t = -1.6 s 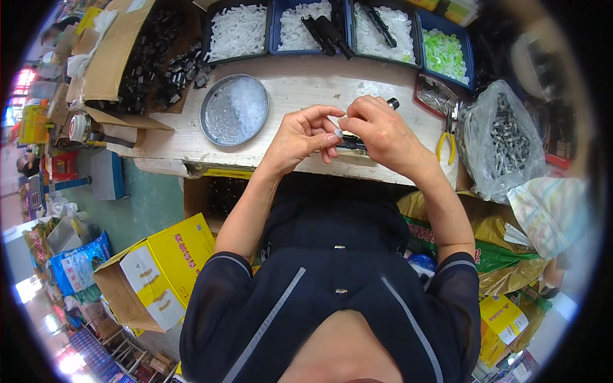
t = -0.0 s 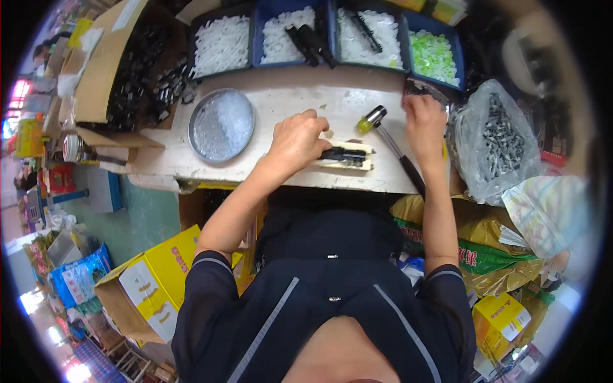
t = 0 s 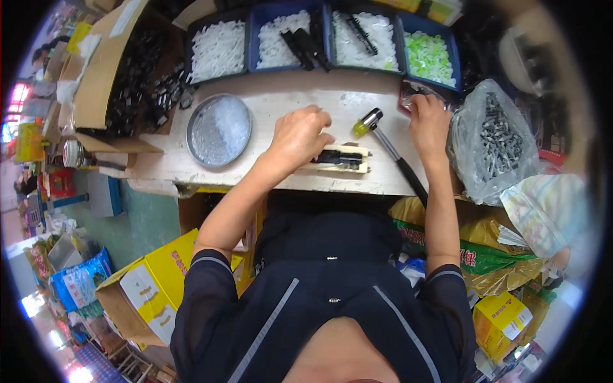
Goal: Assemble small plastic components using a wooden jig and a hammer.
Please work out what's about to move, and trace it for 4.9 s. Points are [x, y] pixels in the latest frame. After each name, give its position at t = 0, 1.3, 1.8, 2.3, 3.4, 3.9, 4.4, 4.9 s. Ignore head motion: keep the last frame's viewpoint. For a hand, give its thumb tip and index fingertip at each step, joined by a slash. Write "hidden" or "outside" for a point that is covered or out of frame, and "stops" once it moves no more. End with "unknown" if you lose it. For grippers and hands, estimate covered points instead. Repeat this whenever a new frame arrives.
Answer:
small white plastic part: hidden [343, 137] [330, 140] [326, 153] hidden hidden hidden hidden
small white plastic lever: hidden hidden hidden hidden hidden [425, 52] [358, 124] [342, 134]
left hand: [328, 138]/[325, 128] [339, 140]/[346, 129] [324, 141]/[330, 135] [319, 154]/[318, 137] [419, 63]/[418, 61] [424, 56]/[430, 49] [351, 126]/[355, 116] [333, 135]/[337, 127]
right hand: [416, 110]/[414, 102] [355, 124]/[355, 125] [334, 136]/[335, 133] [335, 155]/[336, 152] [419, 105]/[415, 103] [428, 108]/[425, 101] [378, 122]/[377, 119] [350, 129]/[348, 128]

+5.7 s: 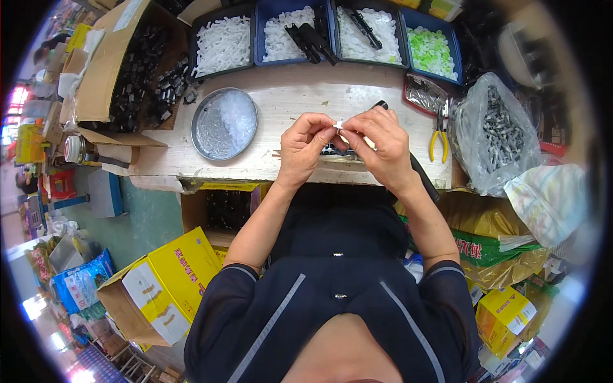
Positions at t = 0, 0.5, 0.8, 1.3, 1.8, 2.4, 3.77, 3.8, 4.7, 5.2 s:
small white plastic lever: [339, 125] [334, 147] hidden hidden hidden hidden hidden hidden hidden hidden
white plastic nozzle tube: hidden hidden hidden hidden hidden [237, 37] hidden hidden [292, 132] [315, 138]
left hand: [333, 130]/[332, 123] [329, 152]/[328, 146] [330, 152]/[330, 148] [332, 151]/[332, 139] [279, 84]/[275, 74] [236, 38]/[236, 33] [227, 129]/[224, 123] [227, 128]/[225, 122] [281, 131]/[283, 125] [307, 132]/[311, 130]
right hand: [348, 134]/[350, 129] [345, 148]/[345, 147] [345, 151]/[344, 150] [449, 107]/[449, 100] [491, 130]/[499, 119] [492, 118]/[495, 114] [500, 96]/[502, 87] [500, 96]/[503, 87] [339, 144]/[337, 132] [343, 148]/[337, 138]

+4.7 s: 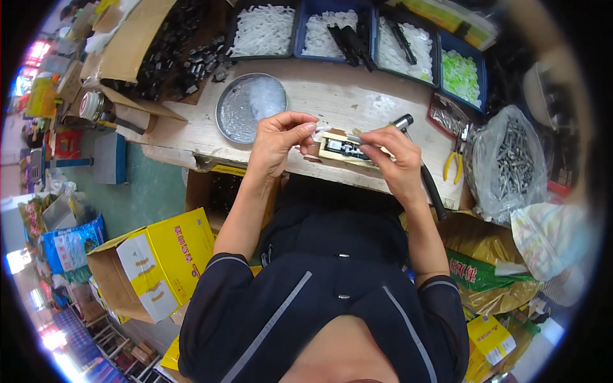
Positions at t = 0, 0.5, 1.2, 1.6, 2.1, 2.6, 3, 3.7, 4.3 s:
white plastic nozzle tube: [322, 128] [343, 138] hidden hidden hidden hidden hidden hidden hidden
grey cylinder with spring: [353, 138] [354, 142] [381, 159] [375, 156] [373, 156] [374, 157] [376, 154] [371, 158] [371, 158]
left hand: [312, 125]/[314, 120] [337, 131]/[340, 129] [353, 155]/[356, 138] [356, 157]/[358, 142] [356, 157]/[354, 155] [354, 158]/[355, 156] [357, 155]/[355, 154] [350, 161]/[352, 157] [353, 160]/[354, 147]
right hand: [365, 149]/[366, 137] [369, 153]/[366, 143] [397, 161]/[396, 160] [388, 159]/[388, 159] [384, 157]/[391, 161] [386, 158]/[393, 164] [385, 156]/[396, 161] [493, 10]/[503, 22] [488, 30]/[487, 22]

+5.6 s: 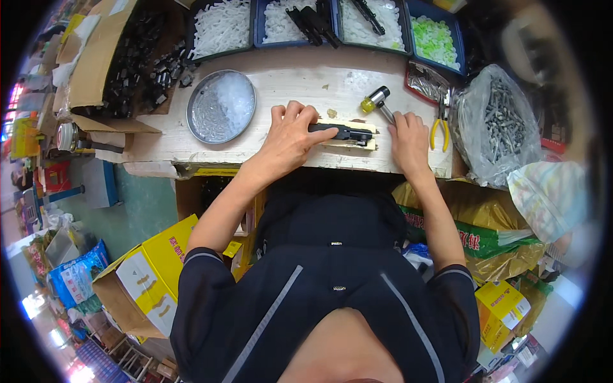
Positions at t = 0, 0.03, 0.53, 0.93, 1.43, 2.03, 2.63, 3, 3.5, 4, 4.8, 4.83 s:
small hammer with yellow face: [395, 124] [395, 125] [397, 154] [383, 152] [358, 141] [376, 139] [398, 135] stops
yellow-handled pliers: [442, 122] [442, 122] [442, 122] [442, 122] [442, 122] [442, 122] [441, 120] [401, 147] [357, 156] [367, 149] [434, 113] [434, 113]
black plastic housing: [340, 135] [340, 135] [340, 135] [340, 135] [340, 135] [340, 135] [325, 112] [316, 141] [310, 144] [267, 185] hidden hidden
black plastic cover half: [339, 132] [339, 132] [339, 132] [339, 132] [339, 132] [339, 132] [333, 111] [318, 141] [309, 145] [265, 186] hidden hidden
left hand: [310, 140]/[335, 130] [309, 140]/[336, 131] [305, 137]/[342, 133] [311, 131]/[341, 131] [307, 134]/[323, 94] [292, 143]/[287, 101] [317, 105]/[322, 86] [321, 127]/[324, 111] [322, 143]/[323, 132] [275, 186]/[277, 178] [196, 81]/[186, 83] [196, 82]/[186, 84]
right hand: [395, 129]/[398, 117] [395, 128]/[397, 117] [391, 151]/[392, 138] [380, 150]/[385, 147] [359, 138]/[354, 129] [373, 139]/[368, 125] [430, 129]/[441, 128] [390, 144]/[394, 141] [355, 167]/[365, 162] [370, 158]/[378, 151] [358, 46]/[358, 40] [342, 37]/[343, 32]

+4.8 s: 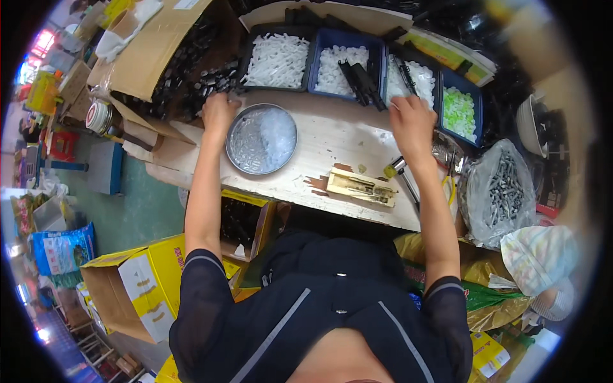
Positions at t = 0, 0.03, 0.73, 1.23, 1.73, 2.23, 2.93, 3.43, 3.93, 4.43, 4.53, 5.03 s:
black plastic housing: [369, 86] [369, 86] [370, 148] [369, 193] [385, 194] stops
black plastic housing: [353, 82] [353, 82] [353, 82] [353, 82] [353, 82] [353, 82] [335, 67] stops
small black and silver block: hidden hidden [208, 132] [254, 141] [344, 182] stops
small white plastic part: hidden hidden hidden hidden hidden hidden hidden hidden [370, 151] [367, 181] [367, 182] [369, 189]
left hand: [238, 102]/[228, 101] [238, 103]/[227, 101] [210, 135]/[208, 125] [258, 146]/[254, 134] [341, 184]/[345, 178] [341, 181]/[342, 169] [357, 81]/[357, 77] [355, 69]/[354, 63] [367, 152]/[371, 142] [365, 180]/[369, 175] [364, 182]/[369, 178] [365, 186]/[370, 183]
right hand: [398, 111]/[399, 105] [387, 99]/[388, 94] [387, 161]/[377, 143] [340, 195]/[344, 169] [360, 190]/[365, 172] [382, 177]/[385, 167] [446, 150]/[442, 146] [450, 155]/[445, 148] [401, 161]/[399, 157] [387, 180]/[379, 174] [385, 184]/[376, 176] [387, 188]/[376, 179]

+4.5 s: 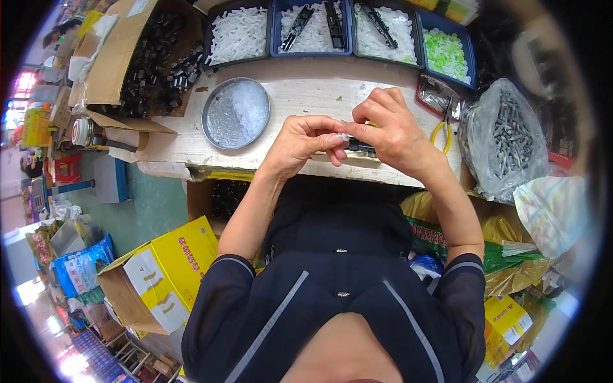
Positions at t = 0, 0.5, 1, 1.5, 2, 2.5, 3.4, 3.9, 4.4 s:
small white plastic part: [343, 137] [345, 143] [346, 150] [345, 134] [338, 140] hidden hidden hidden hidden
left hand: [340, 137]/[347, 133] [341, 141]/[348, 138] [343, 147]/[350, 147] [341, 136]/[344, 134] [333, 152]/[335, 134] [335, 152]/[337, 134] [320, 31]/[320, 23] [318, 29]/[319, 21] [328, 89]/[326, 81]
right hand: [363, 135]/[350, 127] [366, 140]/[350, 131] [363, 149]/[352, 140] [353, 141]/[354, 135] [348, 149]/[346, 143] [354, 148]/[352, 146] [441, 105]/[441, 98] [439, 101]/[434, 96] [425, 94]/[426, 94]

